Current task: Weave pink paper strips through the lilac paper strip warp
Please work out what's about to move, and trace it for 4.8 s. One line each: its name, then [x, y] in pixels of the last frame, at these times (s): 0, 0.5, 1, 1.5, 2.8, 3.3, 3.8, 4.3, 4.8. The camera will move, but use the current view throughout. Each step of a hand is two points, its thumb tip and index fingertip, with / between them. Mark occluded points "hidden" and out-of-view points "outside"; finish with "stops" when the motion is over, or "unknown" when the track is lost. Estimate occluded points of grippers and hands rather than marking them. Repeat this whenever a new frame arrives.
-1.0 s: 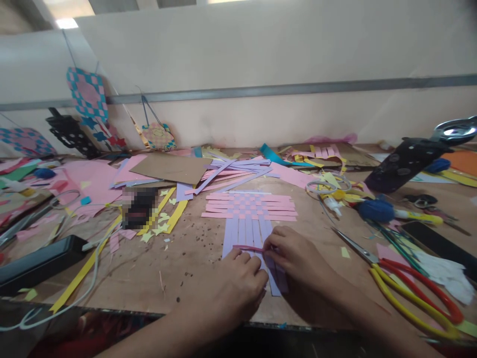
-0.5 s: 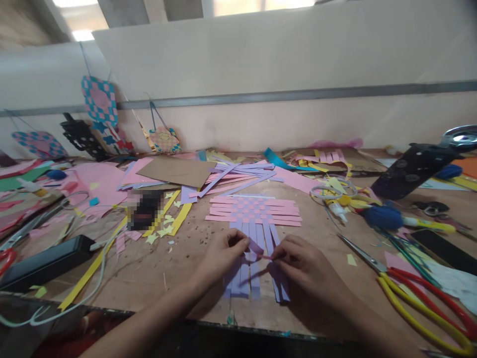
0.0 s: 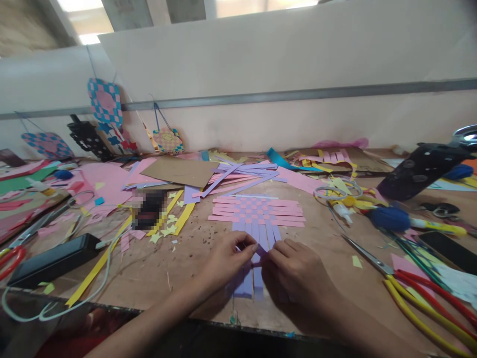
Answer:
pink paper strip: [258, 265] [269, 264] [292, 266] [280, 276] [323, 273] [312, 263] [312, 261] [311, 261] [308, 263]
left hand: [255, 247]/[258, 252] [254, 250]/[259, 256] [258, 249]/[259, 257] [259, 253]/[263, 260] [244, 268]/[247, 271] [258, 268]/[248, 264] [246, 291]/[250, 287] [244, 265]/[243, 269] [251, 268]/[247, 267]
right hand: [273, 259]/[271, 267] [289, 257]/[284, 256] [303, 270]/[308, 282] [309, 281]/[304, 288] [264, 272]/[263, 276] [261, 270]/[261, 276] [260, 261]/[263, 274] [263, 273]/[264, 281] [262, 273]/[262, 282]

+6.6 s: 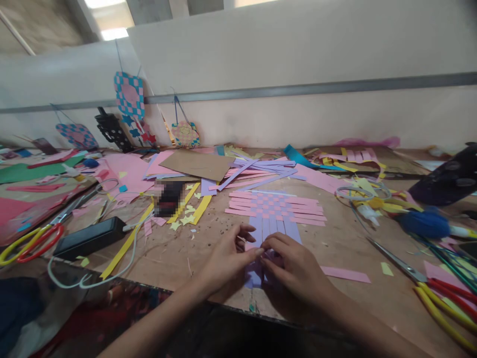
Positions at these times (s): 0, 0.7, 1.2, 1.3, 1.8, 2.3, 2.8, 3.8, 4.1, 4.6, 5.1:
pink paper strip: [323, 271] [279, 271] [282, 268] [281, 268] [272, 263] [252, 243] [257, 246] [257, 248] [257, 248] [255, 249] [255, 252]
scissors with red and yellow handles: [436, 296] hidden hidden hidden [313, 251] [276, 253] stops
left hand: [262, 253]/[255, 234] [247, 232]/[241, 231] [249, 229]/[241, 224] [249, 229]/[240, 223] [244, 229]/[237, 223] [241, 229]/[233, 223] [241, 231]/[235, 225] unknown

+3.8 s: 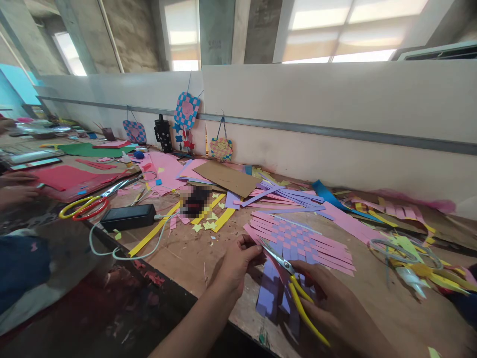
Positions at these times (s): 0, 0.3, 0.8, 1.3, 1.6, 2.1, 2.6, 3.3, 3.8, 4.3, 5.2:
pink paper strip: [280, 271] [280, 271] [277, 271] [278, 274] [278, 275] [278, 277] [279, 277] [278, 275] [281, 280] [283, 286] [278, 272]
scissors with red and yellow handles: [298, 286] [298, 287] [298, 287] [298, 288] [298, 288] [298, 289] [298, 288] [299, 288] [316, 284] [375, 291] [297, 289]
right hand: [293, 290]/[287, 268] [293, 289]/[288, 269] [295, 289]/[288, 266] [295, 289]/[289, 266] [294, 289]/[288, 267] [294, 289]/[289, 268] [295, 289]/[290, 267] [295, 287]/[289, 266] [313, 282]/[309, 260] [337, 287]/[330, 263] [292, 287]/[287, 267]

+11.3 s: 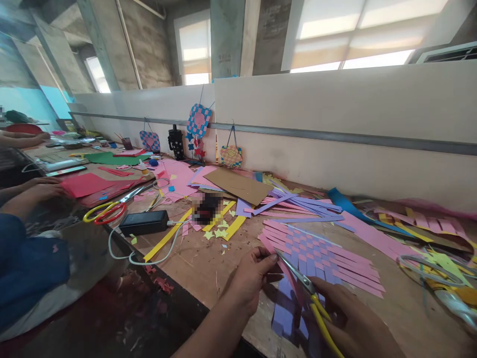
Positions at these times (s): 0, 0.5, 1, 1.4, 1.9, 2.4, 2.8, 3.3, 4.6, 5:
pink paper strip: hidden [296, 286] [297, 286] [311, 311] [317, 320] [313, 318] [312, 312] [318, 309] [288, 289] [285, 292]
scissors with red and yellow handles: [318, 308] [320, 309] [320, 308] [410, 318] outside outside stops
right hand: [312, 306]/[305, 284] [309, 304]/[304, 285] [310, 304]/[303, 285] [396, 313]/[389, 294] unknown

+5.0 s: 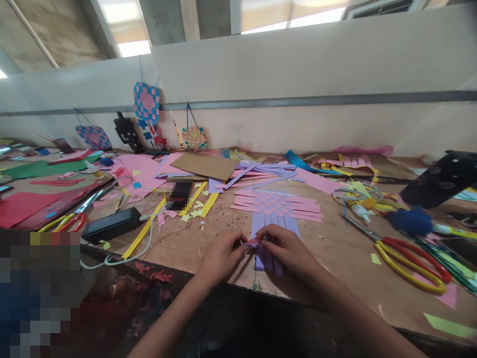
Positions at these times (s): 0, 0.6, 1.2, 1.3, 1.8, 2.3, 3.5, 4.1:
pink paper strip: [253, 243] [251, 235] [246, 239] [252, 239] [269, 245] [270, 241] [272, 227] [272, 224]
right hand: [264, 243]/[256, 242] [258, 239]/[253, 236] [257, 245]/[247, 244] [265, 244]/[254, 243] [318, 283]/[302, 259] [317, 284]/[303, 255] unknown

